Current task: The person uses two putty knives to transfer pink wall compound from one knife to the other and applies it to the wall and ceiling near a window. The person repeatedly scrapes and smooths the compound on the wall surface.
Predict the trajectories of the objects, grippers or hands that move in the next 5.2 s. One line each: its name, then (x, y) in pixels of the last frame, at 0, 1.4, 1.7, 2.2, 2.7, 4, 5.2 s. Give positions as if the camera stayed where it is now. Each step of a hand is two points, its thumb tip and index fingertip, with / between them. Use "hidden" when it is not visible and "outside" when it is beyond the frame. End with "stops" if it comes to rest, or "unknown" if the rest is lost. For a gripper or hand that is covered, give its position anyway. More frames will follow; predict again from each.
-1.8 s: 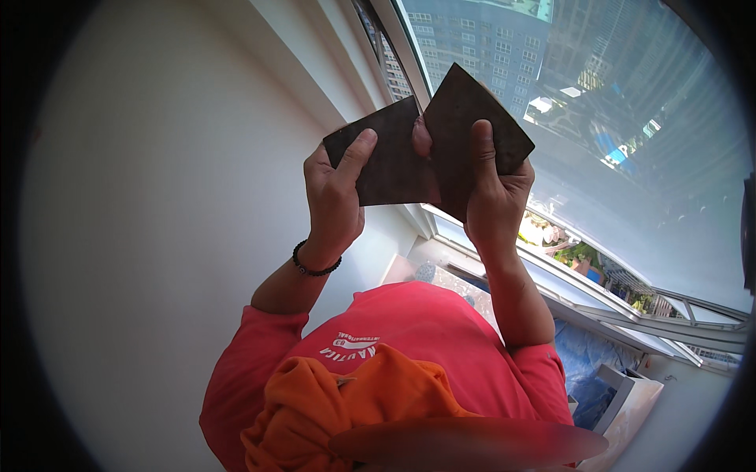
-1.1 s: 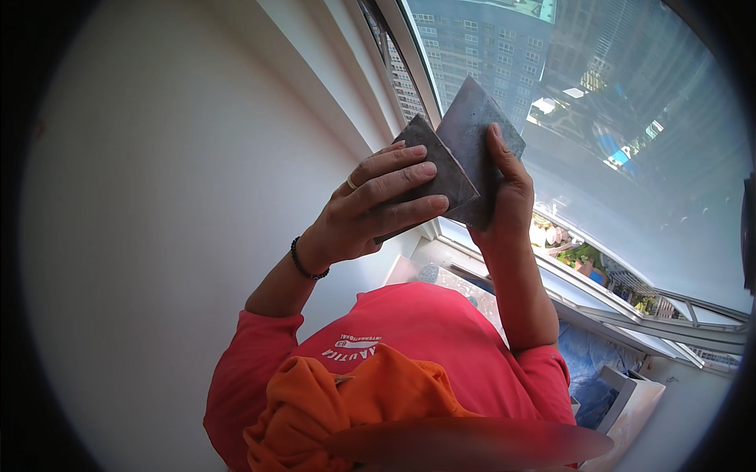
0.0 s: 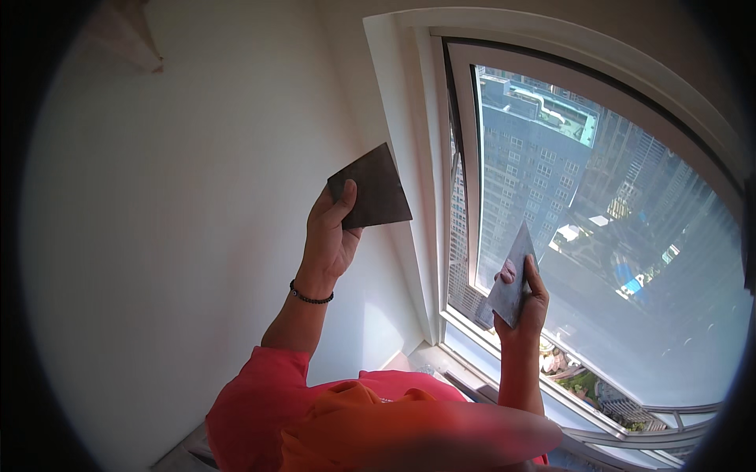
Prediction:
dark metal putty knife: (372, 189) hidden hidden hidden hidden (225, 25) hidden
larger metal putty knife: (513, 276) (530, 290) (528, 285) (521, 288) (510, 283) (481, 267) (495, 257)
left hand: (350, 176)/(359, 167) outside outside outside outside (240, 17)/outside outside
right hand: (531, 254)/(516, 250) (544, 277)/(532, 272) (543, 271)/(531, 268) (538, 272)/(527, 270) (529, 265)/(517, 262) (503, 250)/(484, 246) (512, 245)/(497, 240)

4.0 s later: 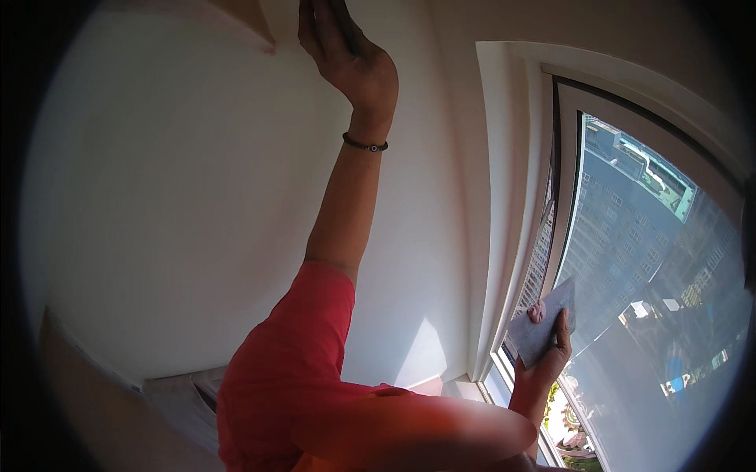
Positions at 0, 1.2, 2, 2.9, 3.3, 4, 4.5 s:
dark metal putty knife: (335, 19) hidden (396, 92) (459, 241) (310, 21) hidden hidden
larger metal putty knife: (542, 322) (560, 316) (551, 312) (522, 270) (553, 276) (558, 281) (563, 289)
left hand: (350, 14)/outside outside (411, 105)/(405, 87) (456, 251)/(463, 241) (330, 21)/(305, 10) outside outside
right hand: (569, 312)/(552, 302) (580, 309)/(568, 299) (577, 300)/(561, 289) (546, 259)/(542, 253) (578, 275)/(572, 259) (582, 275)/(572, 264) (588, 282)/(575, 276)

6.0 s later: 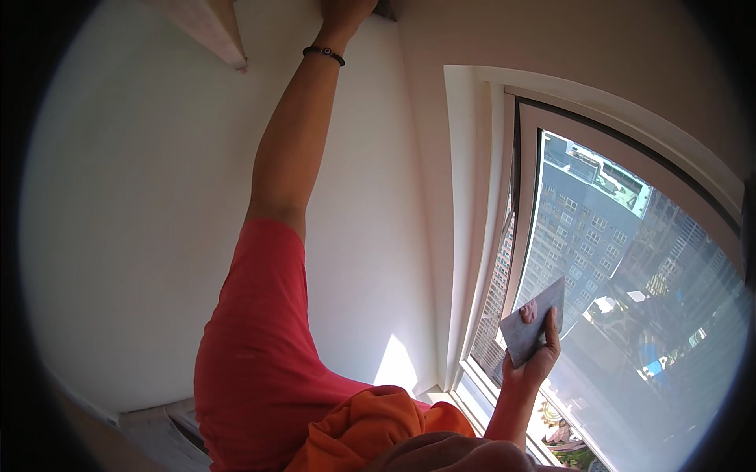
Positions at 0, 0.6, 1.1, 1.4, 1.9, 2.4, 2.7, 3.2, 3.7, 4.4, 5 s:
dark metal putty knife: (385, 9) (395, 5) (507, 314) (477, 325) (454, 347) (470, 333) (494, 384) (450, 295) (466, 342) outside hidden
larger metal putty knife: (533, 322) (534, 324) (510, 338) (520, 345) (541, 334) (486, 392) (510, 363) (532, 338) (541, 323) (516, 351) (523, 358)
left hand: outside outside (479, 336)/(512, 315) (453, 342)/(489, 342) (442, 332)/(450, 333) (453, 327)/(464, 319) (451, 413)/(477, 396) (435, 311)/(453, 297) (460, 326)/(468, 320) outside outside
right hand: (556, 312)/(543, 301) (558, 311)/(543, 303) (538, 322)/(522, 313) (546, 334)/(530, 326) (579, 339)/(563, 323) (519, 362)/(490, 365) (544, 356)/(517, 343) (568, 333)/(550, 322) (556, 327)/(533, 316) (543, 341)/(528, 344) (555, 346)/(530, 348)

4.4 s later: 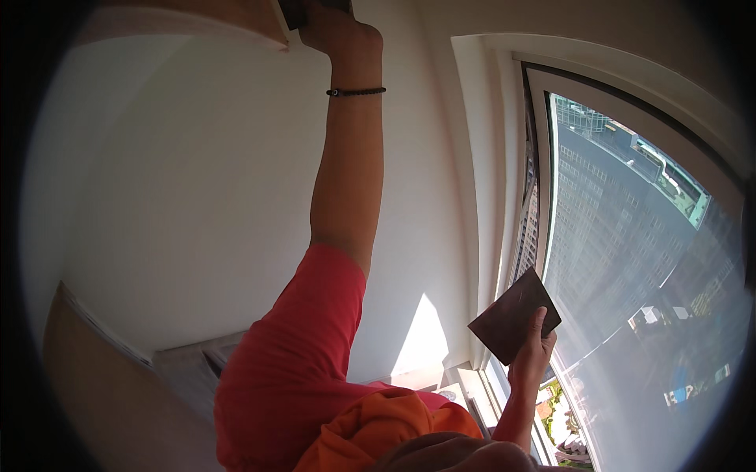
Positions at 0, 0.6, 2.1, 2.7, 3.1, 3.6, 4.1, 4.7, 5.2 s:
dark metal putty knife: (310, 8) hidden hidden outside outside outside outside (529, 351) (330, 27)
larger metal putty knife: (515, 316) (521, 325) (528, 333) (525, 329) (526, 330) (530, 350) (534, 351) (551, 326) (544, 336)
left hand: (309, 3)/outside outside outside (303, 5)/outside outside outside unknown
right hand: (540, 310)/(529, 313) (552, 319)/(532, 318) (553, 329)/(544, 327) (553, 325)/(540, 323) (553, 327)/(539, 324) (560, 348)/(543, 343) (559, 351)/(549, 346) (567, 326)/(548, 314) (571, 328)/(556, 317)

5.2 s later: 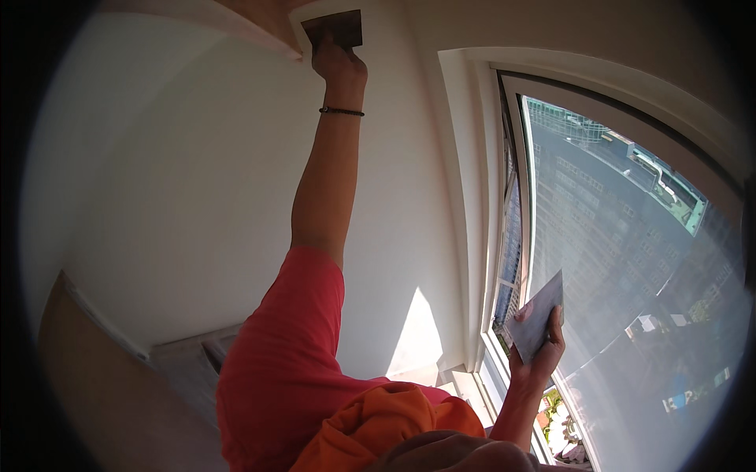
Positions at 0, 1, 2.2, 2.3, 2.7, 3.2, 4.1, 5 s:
dark metal putty knife: (333, 31) outside (522, 319) (494, 289) (461, 241) (466, 215) hidden hidden
larger metal putty knife: (534, 317) (543, 333) (543, 316) (530, 315) (547, 278) (563, 279) (562, 285) (562, 289)
left hand: (326, 30)/(327, 25) outside (494, 351)/(529, 345) (468, 311)/(507, 309) (431, 258)/(474, 248) (443, 229)/(473, 217) outside outside
right hand: (561, 308)/(545, 298) (568, 325)/(551, 312) (556, 311)/(539, 299) (555, 302)/(539, 291) (571, 275)/(565, 266) (587, 273)/(582, 264) (587, 278)/(581, 273) (588, 282)/(583, 280)

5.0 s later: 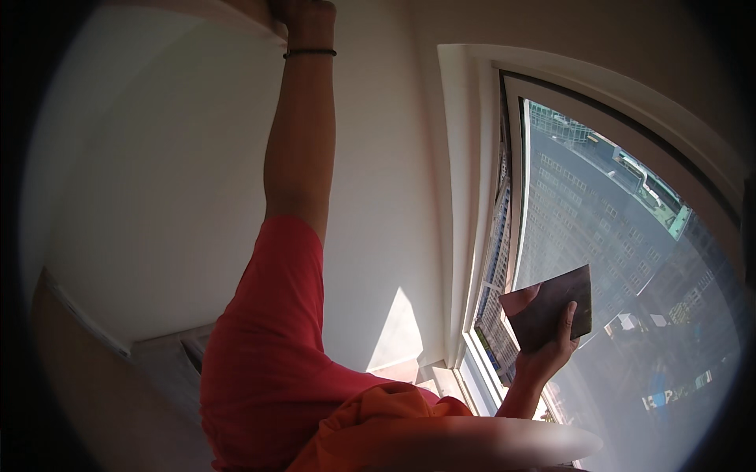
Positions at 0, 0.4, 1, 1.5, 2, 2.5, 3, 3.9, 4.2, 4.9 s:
dark metal putty knife: hidden outside (425, 42) (583, 312) (432, 108) outside hidden hidden (628, 310) (524, 287)
larger metal putty knife: (548, 308) (556, 324) (561, 343) (539, 339) (552, 324) (547, 331) (555, 339) (559, 356) (556, 346) (597, 364)
right hand: (574, 305)/(569, 299) (584, 323)/(577, 311) (590, 346)/(584, 328) (567, 332)/(550, 315) (573, 317)/(561, 305) (574, 324)/(560, 312) (582, 332)/(567, 319) (585, 350)/(573, 335) (581, 339)/(565, 325) (626, 372)/(617, 346)

